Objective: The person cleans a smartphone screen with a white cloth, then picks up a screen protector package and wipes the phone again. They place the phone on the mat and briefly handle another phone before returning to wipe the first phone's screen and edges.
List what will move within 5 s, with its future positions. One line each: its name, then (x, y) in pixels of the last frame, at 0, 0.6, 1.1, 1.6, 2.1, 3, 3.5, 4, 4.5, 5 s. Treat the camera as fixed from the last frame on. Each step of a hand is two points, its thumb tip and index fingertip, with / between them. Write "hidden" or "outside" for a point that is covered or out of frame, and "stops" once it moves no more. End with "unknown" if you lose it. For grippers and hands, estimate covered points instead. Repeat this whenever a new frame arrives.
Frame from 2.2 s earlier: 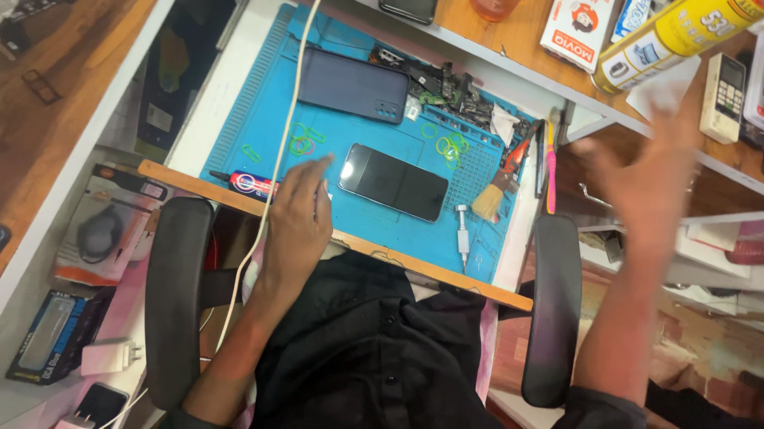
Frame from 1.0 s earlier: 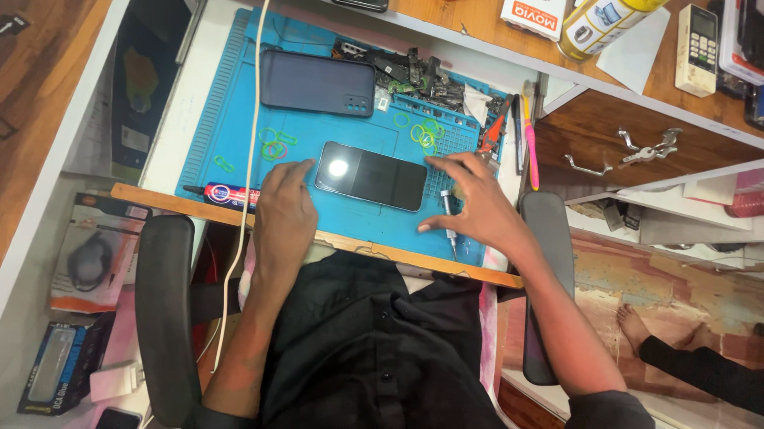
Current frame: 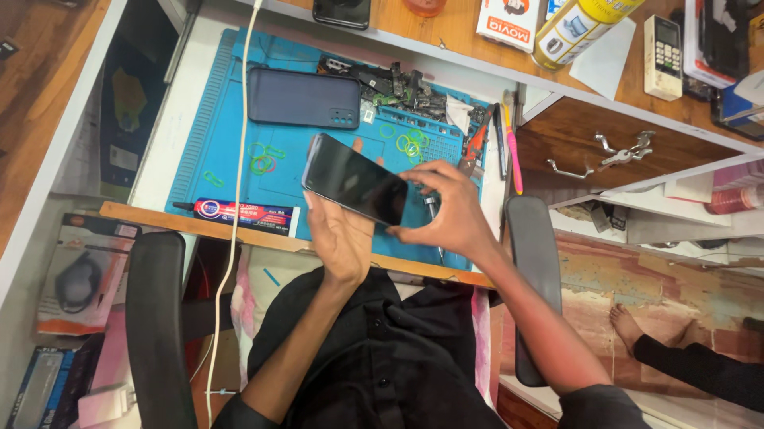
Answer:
black-screen smartphone with silver edge: (355, 180) (355, 177) (348, 180) (344, 178) (344, 180) (352, 180) (354, 181) (354, 181) (360, 184) (369, 190)
small white cloth: (458, 113) (459, 111) (461, 196) (413, 222) (391, 248) (410, 200) (401, 202) (431, 206) (406, 204) (398, 182)
left hand: (302, 192)/(324, 143) (289, 162)/(330, 125) (279, 168)/(321, 126) (282, 168)/(324, 125) (286, 168)/(325, 129) (289, 164)/(322, 122) (296, 160)/(326, 119) (292, 162)/(325, 122) (303, 157)/(352, 124) (314, 159)/(354, 125)
right hand: (392, 235)/(402, 176) (468, 124)/(475, 117) (471, 185)/(462, 180) (416, 226)/(416, 212) (400, 250)/(396, 242) (422, 213)/(411, 199) (422, 218)/(401, 201) (442, 214)/(427, 205) (421, 213)/(405, 202) (420, 193)/(396, 181)

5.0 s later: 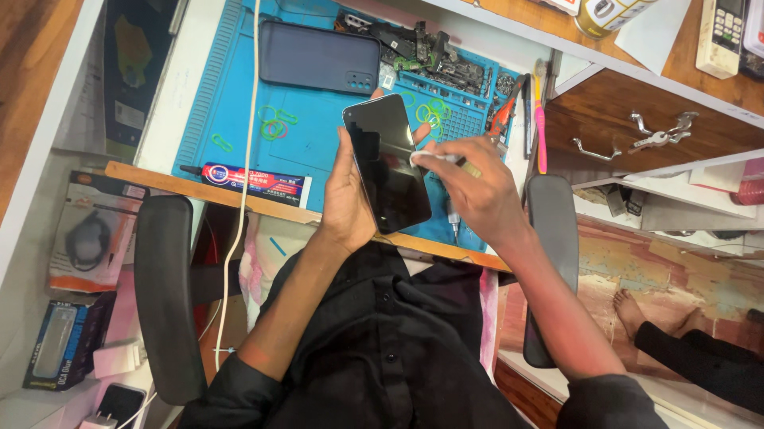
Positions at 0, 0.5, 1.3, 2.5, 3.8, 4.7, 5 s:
small white cloth: (419, 158) (432, 208) (433, 193) (457, 208) (422, 223) (417, 175) (420, 227)
left hand: (335, 127)/(380, 93) (333, 126)/(379, 93) (344, 131)/(396, 101) (336, 128)/(385, 99) (348, 129)/(396, 104) (357, 129)/(407, 112) (353, 128)/(403, 107)
right hand: (444, 172)/(421, 156) (456, 215)/(434, 203) (442, 202)/(441, 186) (457, 208)/(455, 195) (438, 224)/(425, 214) (437, 178)/(424, 171) (439, 230)/(423, 221)

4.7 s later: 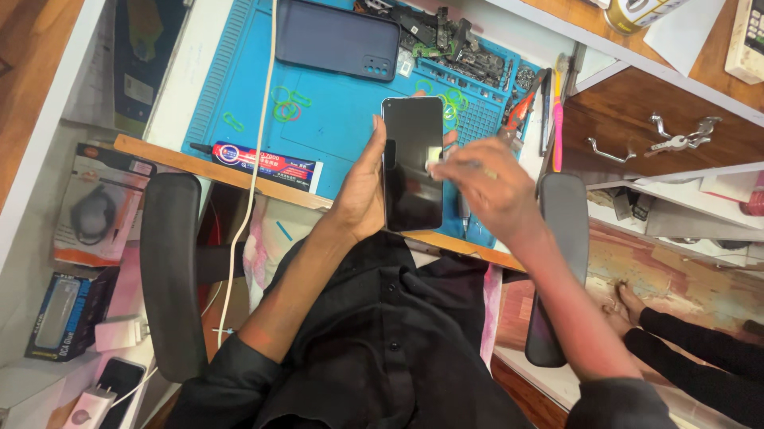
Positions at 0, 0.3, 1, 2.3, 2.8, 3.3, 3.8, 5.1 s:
black-screen smartphone with silver edge: (413, 164) (411, 164) (414, 166) (409, 162) (410, 168) (409, 165) (396, 155) (403, 153)
small white cloth: (433, 167) (433, 220) (437, 114) (388, 180) (399, 112) (459, 90) (490, 105) (490, 105)
left hand: (372, 118)/(424, 103) (369, 116)/(420, 97) (376, 117)/(430, 108) (370, 119)/(404, 92) (375, 124)/(413, 103) (364, 123)/(402, 97) (354, 139)/(393, 117) unknown
right hand: (451, 172)/(439, 164) (450, 225)/(434, 215) (446, 122)/(439, 113) (403, 195)/(393, 177) (407, 120)/(402, 108) (465, 94)/(461, 85) (388, 207)/(407, 117) (402, 200)/(414, 119)

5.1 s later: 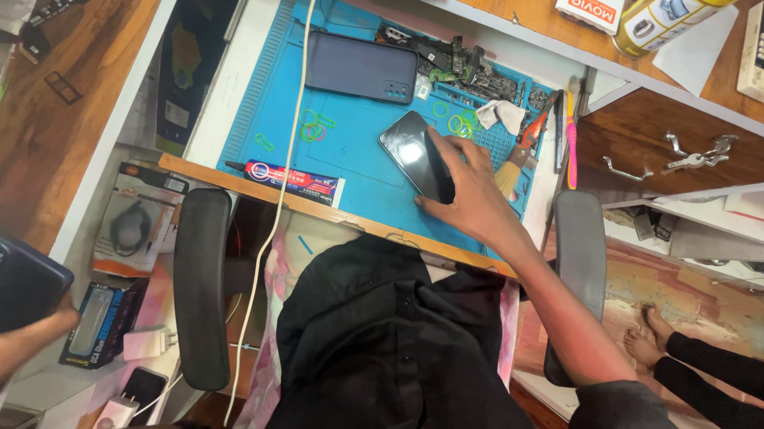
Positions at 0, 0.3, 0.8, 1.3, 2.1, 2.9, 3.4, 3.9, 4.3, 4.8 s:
dark blue phone with large camera lenses: hidden (261, 260) (333, 282) (338, 284) (315, 249) (14, 218) (14, 214) (10, 222) outside (7, 243)
right hand: (419, 205)/(431, 129) (398, 212)/(409, 142) (381, 236)/(362, 202) (377, 235)/(365, 206) (392, 217)/(377, 186) (467, 151)/(472, 114) (457, 154)/(463, 120) (456, 156)/(461, 128) (455, 161)/(459, 132) (468, 159)/(477, 128)

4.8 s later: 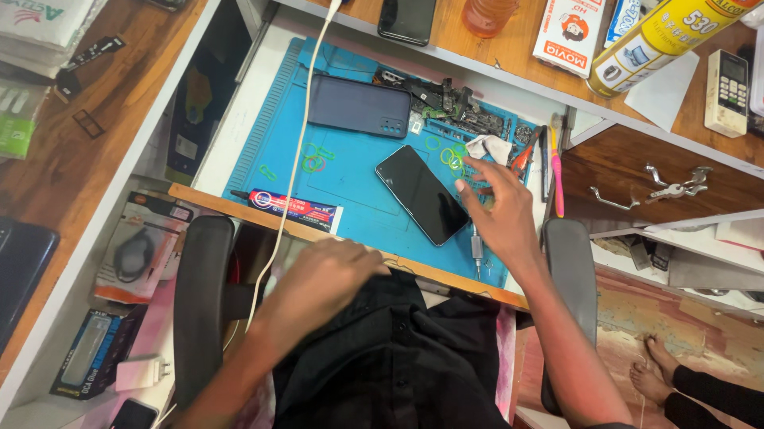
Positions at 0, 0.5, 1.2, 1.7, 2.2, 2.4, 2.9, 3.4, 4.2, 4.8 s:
black-screen smartphone with silver edge: (423, 195) (423, 195) (403, 194) stops
small white cloth: (489, 148) (489, 148) (489, 148) (491, 145) (521, 155) (529, 163) (519, 160) (515, 147) (495, 167) (487, 169)
dark blue phone with large camera lenses: (18, 276) (18, 276) (18, 276) (18, 276) (18, 276) (18, 276) (18, 276) (18, 276) (18, 276) (62, 284)
left hand: (359, 272)/(376, 261) (420, 327)/(438, 321) (346, 183)/(347, 156) (409, 197)/(413, 182) (505, 175)/(501, 140) (530, 155)/(524, 120) (523, 149)/(517, 138) (516, 156)/(494, 118) (106, 289)/(60, 271) (137, 293)/(64, 259)
right hand: (458, 186)/(465, 157) (448, 192)/(460, 162) (431, 216)/(432, 154) (505, 147)/(513, 138) (549, 150)/(535, 145) (556, 152)/(541, 147) (547, 147)/(536, 145) (525, 140)/(519, 137) (482, 162)/(478, 160) (475, 172)/(477, 162)

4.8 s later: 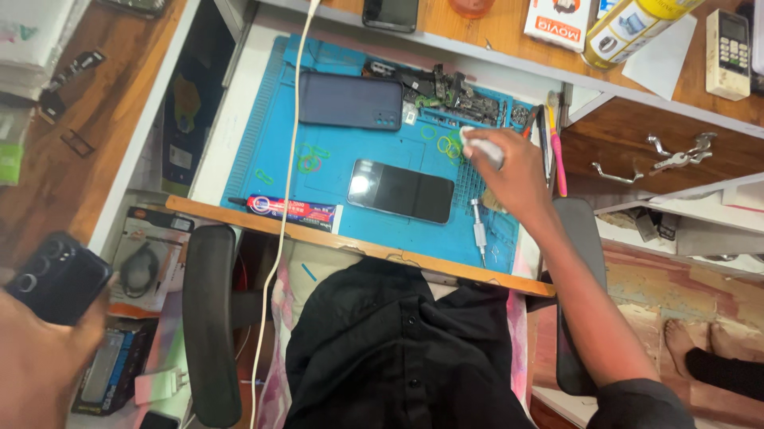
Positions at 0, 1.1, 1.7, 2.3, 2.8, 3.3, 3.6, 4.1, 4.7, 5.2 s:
dark blue phone with large camera lenses: (54, 290) (292, 318) (310, 278) (190, 262) (521, 331) (553, 343) (526, 313) (461, 223) (586, 146) (698, 88)
left hand: (137, 296)/(60, 268) (316, 252)/(339, 284) (334, 275)/(322, 263) (225, 262)/(184, 219) (501, 414)/(521, 291) outside/(570, 338) (526, 397)/(559, 281) (473, 230)/(421, 145) (432, 219)/(432, 197) (392, 234)/(396, 226)
right hand: (468, 150)/(470, 139) (344, 271)/(316, 236) (362, 239)/(336, 208) (487, 136)/(484, 120) (457, 274)/(412, 230) (525, 299)/(480, 245) (509, 248)/(461, 229) (452, 262)/(442, 233) (545, 179)/(620, 118) (679, 113)/(724, 84)

